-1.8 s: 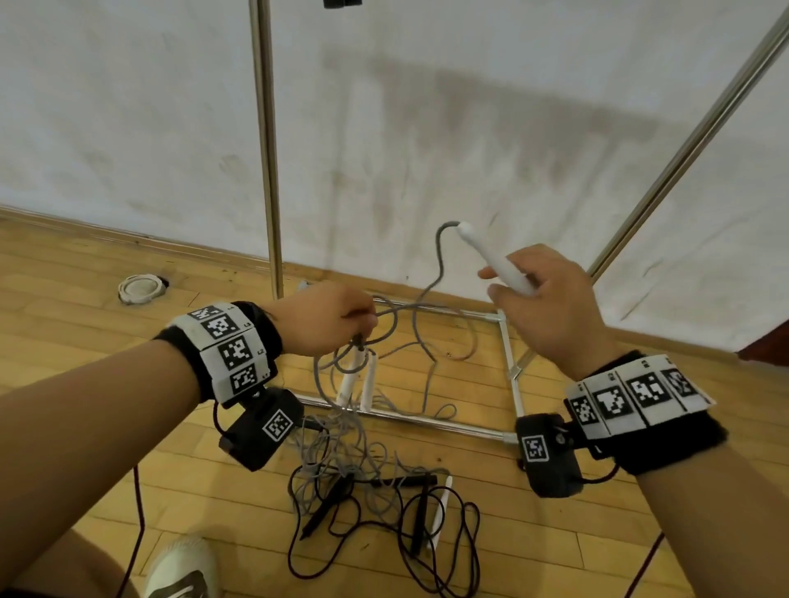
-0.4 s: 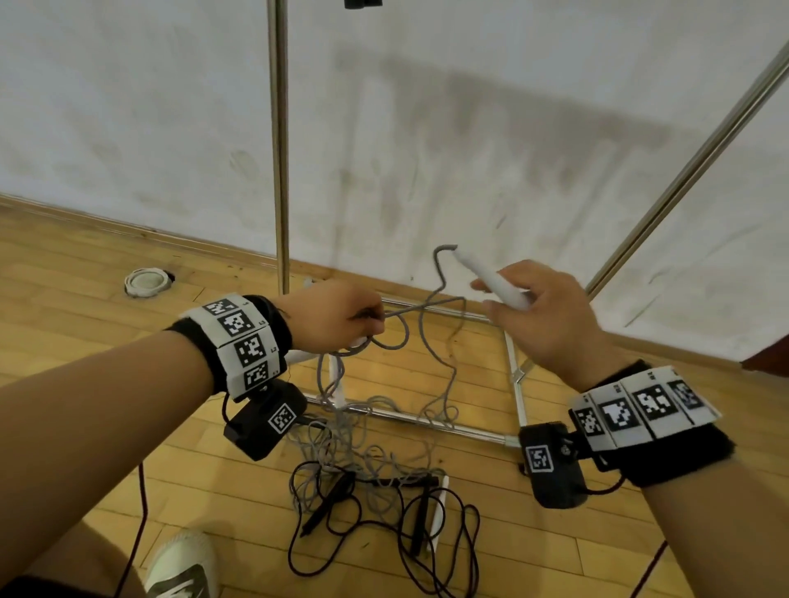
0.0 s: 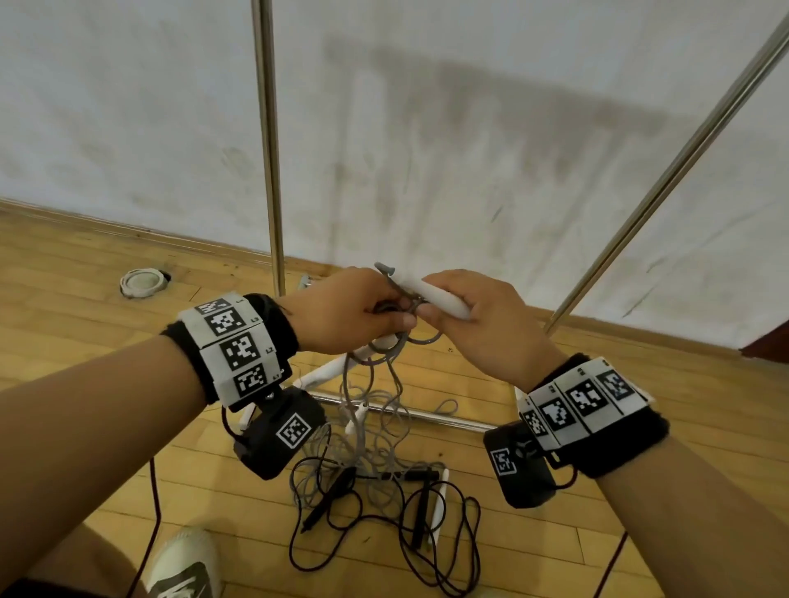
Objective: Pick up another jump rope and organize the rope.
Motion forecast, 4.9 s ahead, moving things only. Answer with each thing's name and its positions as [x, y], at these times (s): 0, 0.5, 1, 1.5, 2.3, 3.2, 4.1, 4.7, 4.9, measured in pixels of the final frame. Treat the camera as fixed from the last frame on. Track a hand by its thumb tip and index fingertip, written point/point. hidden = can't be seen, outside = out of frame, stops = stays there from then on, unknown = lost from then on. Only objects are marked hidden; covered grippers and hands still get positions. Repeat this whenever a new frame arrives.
gray jump rope with white handles: [429, 293] [452, 275] [464, 266] [467, 275] [512, 267] [504, 250] [510, 235] [462, 288] [444, 293]
gray jump rope with white handles: [355, 420] [350, 420] [365, 441] [376, 438] [390, 428] [376, 462] [385, 475] stops
left hand: [415, 315]/[404, 327] [367, 292]/[382, 299] [408, 319]/[408, 312] [421, 328]/[429, 319] [347, 292]/[367, 293] [378, 306]/[394, 303] [430, 305]/[426, 317] [405, 303]/[401, 326] [426, 298]/[419, 325]
right hand: [417, 307]/[413, 293] [447, 292]/[463, 297] [451, 290]/[456, 300] [458, 291]/[475, 307] [502, 285]/[519, 307] [496, 264]/[531, 296] [496, 252]/[528, 289] [452, 305]/[455, 294] [431, 311]/[448, 333]

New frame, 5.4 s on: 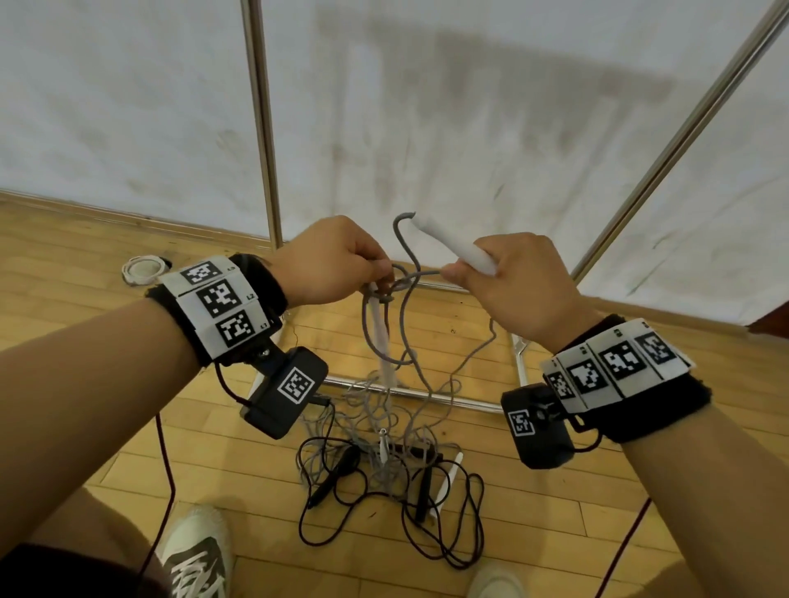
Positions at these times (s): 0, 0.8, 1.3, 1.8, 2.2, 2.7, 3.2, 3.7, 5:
gray jump rope with white handles: [454, 243] [498, 222] [515, 233] [439, 265] [436, 274] [519, 214] [497, 250] [447, 256] [434, 256]
gray jump rope with white handles: [382, 445] [371, 429] [370, 436] [378, 449] [342, 453] [345, 441] [344, 437] [366, 439] [366, 401]
left hand: [386, 260]/[392, 279] [408, 264]/[408, 288] [386, 273]/[377, 288] [413, 283]/[401, 310] [406, 286]/[406, 315] [358, 293]/[371, 301] [384, 278]/[366, 293] [404, 290]/[395, 299] [406, 268]/[396, 293]
right hand: [441, 264]/[477, 284] [489, 239]/[506, 261] [512, 261]/[501, 248] [427, 287]/[441, 275] [422, 290]/[417, 290] [499, 234]/[503, 254] [468, 281]/[476, 282] [431, 277]/[450, 298] [422, 280]/[430, 298]

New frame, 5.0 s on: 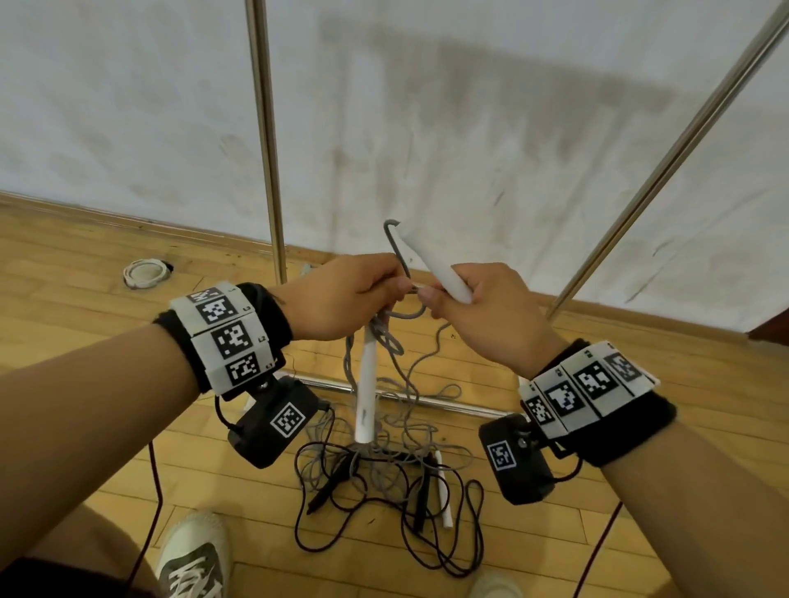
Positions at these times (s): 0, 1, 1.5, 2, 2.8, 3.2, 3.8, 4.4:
gray jump rope with white handles: [435, 263] [521, 229] [528, 218] [513, 223] [530, 200] [575, 223] [437, 266] [590, 211]
gray jump rope with white handles: [366, 407] [359, 399] [357, 397] [303, 390] [339, 389] [306, 386] [361, 396] [289, 378]
left hand: [408, 275]/[397, 300] [374, 287]/[377, 297] [364, 273]/[369, 286] [376, 226]/[386, 241] [390, 295]/[401, 306] [355, 282]/[353, 306] [407, 287]/[401, 307] [325, 287]/[319, 304]
right hand: [423, 287]/[431, 305] [502, 253]/[507, 268] [507, 239]/[509, 254] [497, 242]/[490, 258] [511, 216]/[507, 238] [552, 251]/[549, 255] [426, 287]/[442, 310] [568, 236]/[564, 239]

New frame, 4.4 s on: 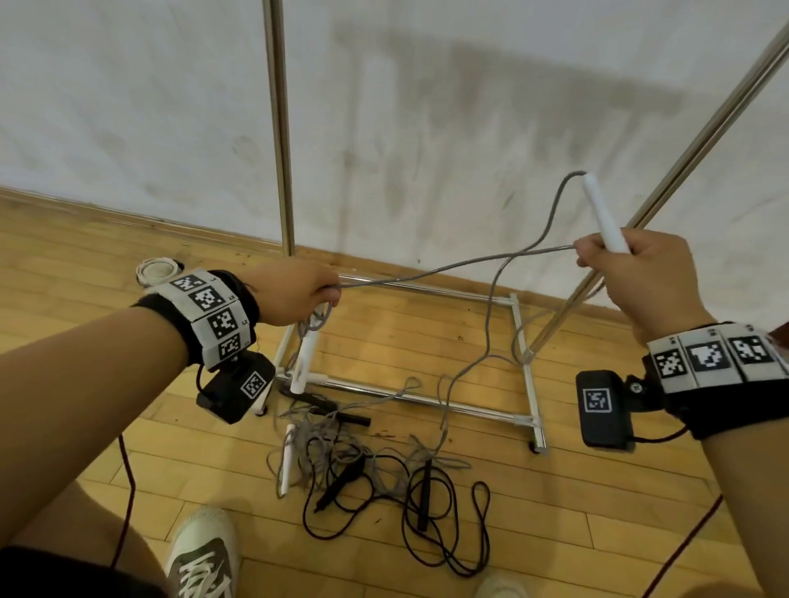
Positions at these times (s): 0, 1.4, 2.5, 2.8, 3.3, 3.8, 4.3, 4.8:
gray jump rope with white handles: [604, 215] [512, 256] [461, 263] [458, 264] [463, 267] [452, 272] [447, 266] [429, 258]
gray jump rope with white handles: [302, 376] [331, 393] [389, 391] [370, 361] [393, 386] [378, 380] [372, 376] [355, 367]
left hand: [338, 287]/[332, 304] [365, 298]/[352, 314] [418, 338]/[400, 323] [407, 305]/[388, 311] [411, 287]/[424, 284] [422, 338]/[427, 295] [432, 326]/[420, 293] [427, 285]/[431, 284]
right hand: [581, 240]/[577, 242] [496, 280]/[495, 284] [439, 289]/[441, 298] [443, 284]/[440, 293] [431, 292]/[442, 302] [419, 302]/[426, 302] [426, 293]/[451, 319] [431, 277]/[448, 313]

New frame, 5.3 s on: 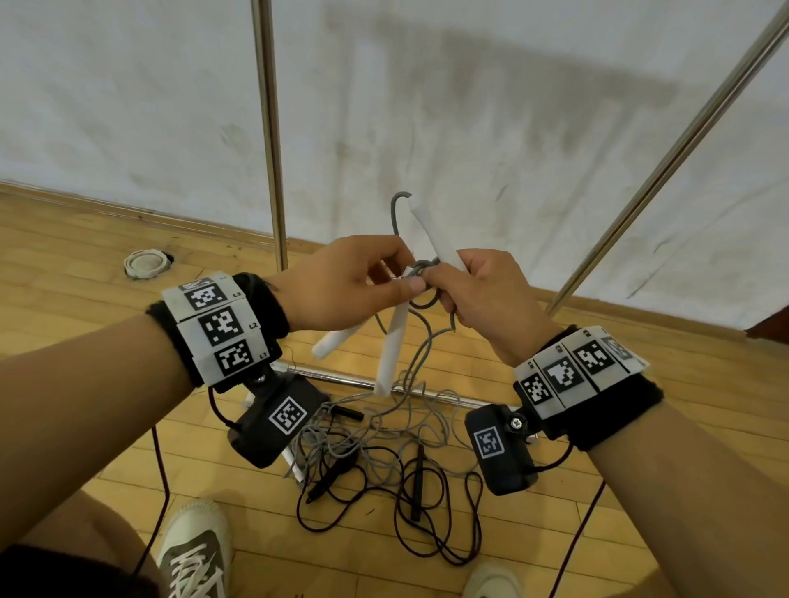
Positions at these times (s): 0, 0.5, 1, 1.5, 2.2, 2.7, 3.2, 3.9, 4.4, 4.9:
gray jump rope with white handles: [435, 235] [432, 254] [440, 242] [460, 227] [453, 254] [436, 263] [459, 245] [476, 222] [546, 196] [475, 224]
gray jump rope with white handles: [388, 364] [349, 352] [378, 350] [395, 345] [370, 342] [384, 366] [405, 348] [362, 366] [339, 437] [339, 437]
left hand: [420, 282]/[413, 281] [406, 271]/[402, 277] [403, 280]/[391, 283] [401, 298]/[414, 289] [397, 283]/[392, 286] [427, 293]/[412, 294] [391, 281]/[393, 293] [391, 308]/[403, 305] [363, 311]/[368, 293] [430, 298]/[418, 296]
right hand: [422, 266]/[432, 291] [411, 289]/[424, 302] [426, 279]/[427, 294] [442, 265]/[443, 276] [429, 283]/[440, 284] [418, 283]/[417, 293] [446, 265]/[444, 278] [456, 244]/[462, 258] [521, 216]/[519, 234] [459, 247]/[456, 257]

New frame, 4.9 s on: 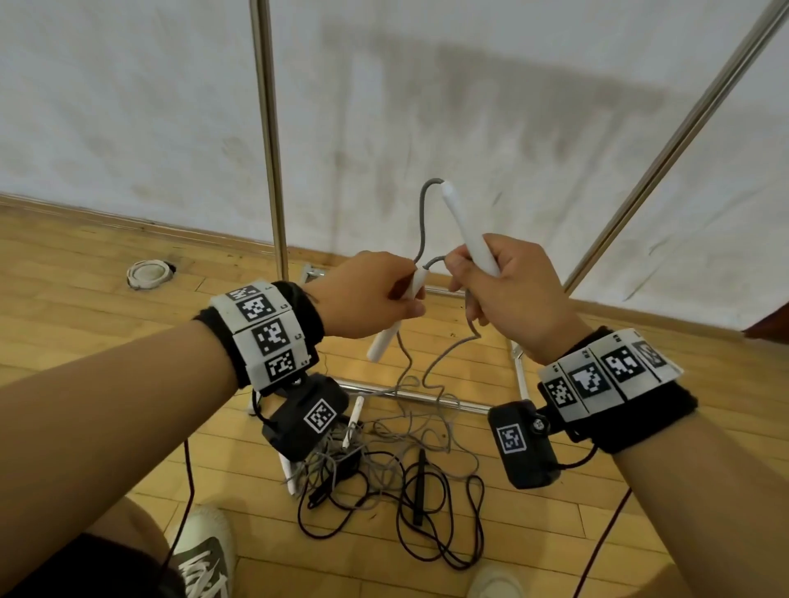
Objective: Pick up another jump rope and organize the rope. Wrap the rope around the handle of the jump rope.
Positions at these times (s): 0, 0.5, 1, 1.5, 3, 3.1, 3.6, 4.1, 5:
gray jump rope with white handles: [469, 231] [447, 271] [416, 299] [486, 209] [436, 175] [443, 178] [470, 182] [467, 197] [432, 331]
left hand: [427, 303]/[415, 301] [411, 250]/[405, 254] [434, 264]/[434, 262] [464, 231]/[426, 265] [416, 206]/[412, 231] [422, 215]/[420, 237] [447, 210]/[437, 244] [441, 214]/[435, 248] [419, 338]/[395, 342]
right hand: [453, 253]/[450, 263] [438, 275]/[436, 276] [406, 309]/[408, 286] [468, 212]/[470, 202] [446, 234]/[438, 220] [442, 240]/[435, 224] [441, 235]/[447, 252] [456, 270]/[449, 290] [412, 288]/[433, 315]

